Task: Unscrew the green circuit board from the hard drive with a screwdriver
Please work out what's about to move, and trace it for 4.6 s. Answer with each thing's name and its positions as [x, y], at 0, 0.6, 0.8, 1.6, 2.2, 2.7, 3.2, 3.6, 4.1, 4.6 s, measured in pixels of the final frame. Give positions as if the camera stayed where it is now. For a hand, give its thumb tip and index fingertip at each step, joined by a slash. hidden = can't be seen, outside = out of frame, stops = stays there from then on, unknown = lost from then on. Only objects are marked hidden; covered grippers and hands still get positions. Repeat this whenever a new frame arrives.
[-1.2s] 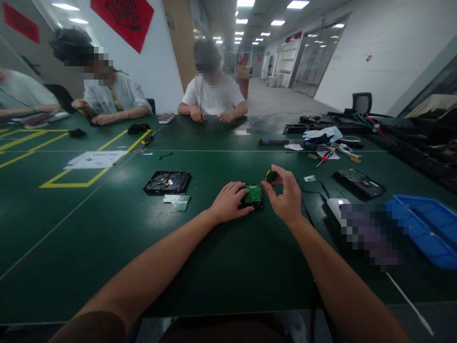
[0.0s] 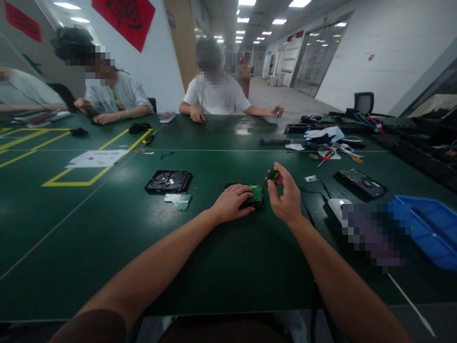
left hand: [253, 210]/[254, 197] [253, 209]/[253, 198] [253, 210]/[254, 198] [253, 209]/[253, 197] [253, 209]/[253, 188] [253, 209]/[254, 196] stops

